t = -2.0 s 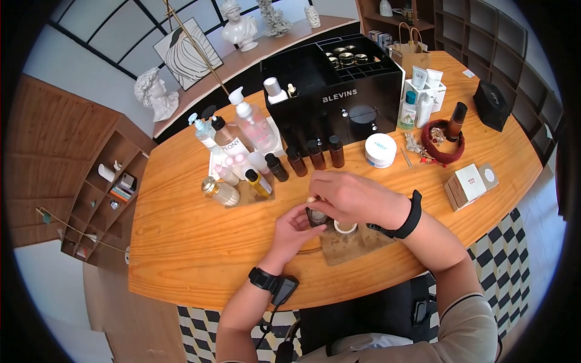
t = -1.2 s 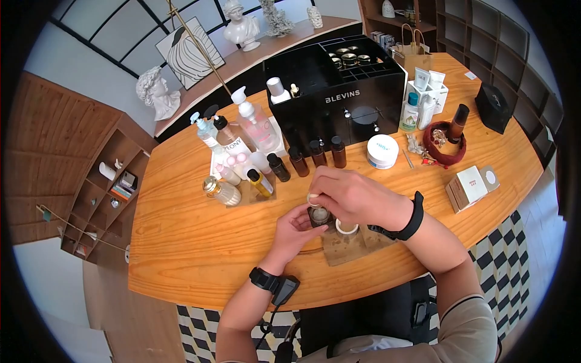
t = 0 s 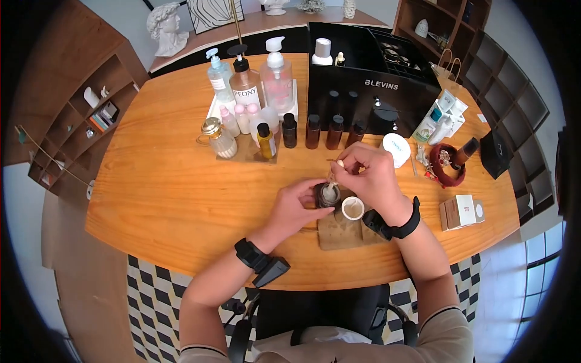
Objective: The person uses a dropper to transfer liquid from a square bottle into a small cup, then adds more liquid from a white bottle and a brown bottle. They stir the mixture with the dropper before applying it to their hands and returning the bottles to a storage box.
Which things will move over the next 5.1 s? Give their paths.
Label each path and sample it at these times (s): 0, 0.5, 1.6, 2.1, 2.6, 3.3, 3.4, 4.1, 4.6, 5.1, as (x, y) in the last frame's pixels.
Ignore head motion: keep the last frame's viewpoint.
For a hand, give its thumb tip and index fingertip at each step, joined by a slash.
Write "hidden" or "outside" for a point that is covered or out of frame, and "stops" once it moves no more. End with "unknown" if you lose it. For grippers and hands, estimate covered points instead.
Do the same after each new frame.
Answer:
glass dropper with gold collar: (335, 174) (337, 175) (332, 173) (334, 173) (331, 179) (333, 175) (334, 179) (352, 186) (372, 199) (362, 194)
left hand: (331, 211)/(327, 181) (329, 209)/(324, 182) (328, 207)/(323, 179) (327, 207)/(323, 181) (326, 208)/(322, 180) (325, 205)/(320, 177) (325, 205)/(319, 176) (323, 204)/(319, 176) (323, 201)/(319, 174) (326, 208)/(323, 178)
right hand: (335, 165)/(348, 168) (338, 162)/(353, 168) (336, 163)/(346, 166) (333, 166)/(344, 165) (332, 174)/(343, 172) (338, 173)/(347, 171) (340, 171)/(351, 170) (365, 191)/(365, 183) (382, 209)/(383, 202) (375, 201)/(375, 196)

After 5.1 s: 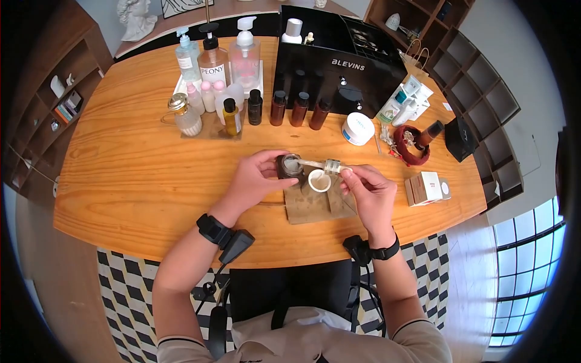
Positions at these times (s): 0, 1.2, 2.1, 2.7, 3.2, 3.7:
glass dropper with gold collar: (330, 166) (327, 168) (347, 180) (338, 184) stops
right hand: (343, 172)/(342, 167) (341, 175)/(341, 166) (359, 184)/(362, 180) (347, 191)/(349, 188) (350, 193)/(351, 188) (345, 192)/(348, 182)

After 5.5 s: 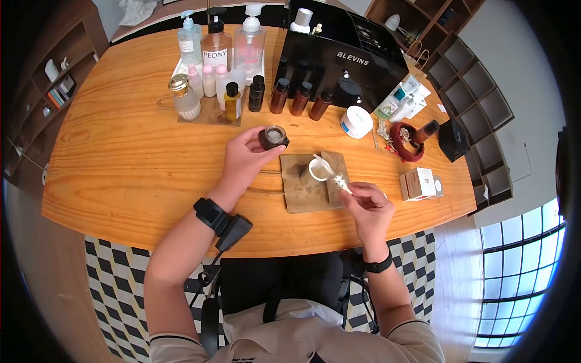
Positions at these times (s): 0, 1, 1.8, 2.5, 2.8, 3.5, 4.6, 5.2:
small square dark glass jar: hidden (276, 138) (298, 164) (296, 160) (298, 161) (296, 162) (292, 158) (284, 157)
glass dropper with gold collar: (337, 179) (331, 169) stops
round gold jar lid: hidden (379, 203) (336, 163) (315, 137) (309, 135) (296, 157) (295, 152) (289, 151)
right hand: (342, 194)/(347, 187) (372, 185)/(379, 160) (336, 177)/(333, 147) (318, 155)/(302, 115) (312, 156)/(304, 108) (310, 174)/(293, 126) (297, 156)/(289, 119) (291, 158)/(283, 131)

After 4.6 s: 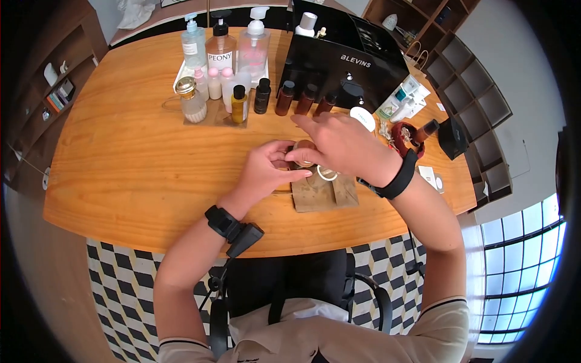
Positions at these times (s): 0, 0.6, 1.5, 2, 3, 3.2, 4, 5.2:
small square dark glass jar: (300, 159) (291, 158) (298, 155) (336, 160) hidden hidden hidden hidden
round gold jar lid: (305, 152) (298, 152) (300, 146) (344, 155) hidden hidden hidden hidden
black flip-cap bottle with label: (262, 96) (262, 96) (262, 96) (262, 96) (262, 96) (262, 96) (262, 96) (263, 146)
left hand: (307, 174)/(301, 150) (302, 169)/(294, 143) (301, 167)/(289, 135) (330, 181)/(322, 134) (248, 134)/(251, 158) (250, 134)/(253, 158) (202, 106)/(216, 143) (271, 165)/(263, 136)
right hand: (306, 157)/(297, 121) (300, 158)/(291, 133) (365, 158)/(370, 141) (345, 172)/(342, 152) (367, 42)/(364, 26) (364, 42)/(359, 31) (410, 47)/(417, 76) (274, 139)/(277, 118)

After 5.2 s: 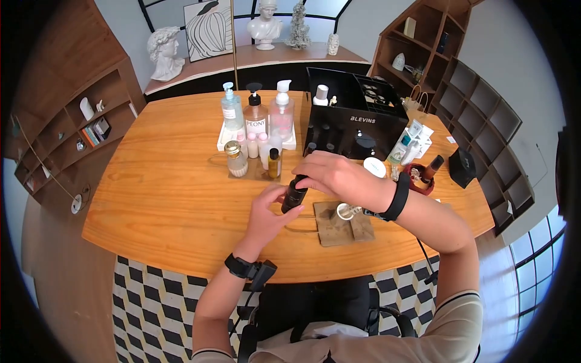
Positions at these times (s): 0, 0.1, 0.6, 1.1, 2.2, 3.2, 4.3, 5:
black flip-cap bottle with label: (294, 195) (297, 194) (310, 189) (306, 192) (309, 195) (314, 209) stops
left hand: (300, 208)/(293, 187) (302, 207)/(297, 188) (314, 203)/(312, 184) (312, 202)/(307, 184) (310, 206)/(305, 171) (319, 218)/(317, 198) (316, 221)/(314, 202) (316, 221)/(314, 203)
right hand: (301, 188)/(303, 175) (308, 188)/(308, 174) (332, 175)/(333, 171) (319, 168)/(323, 165) (361, 210)/(360, 194) (357, 208)/(357, 201) stops

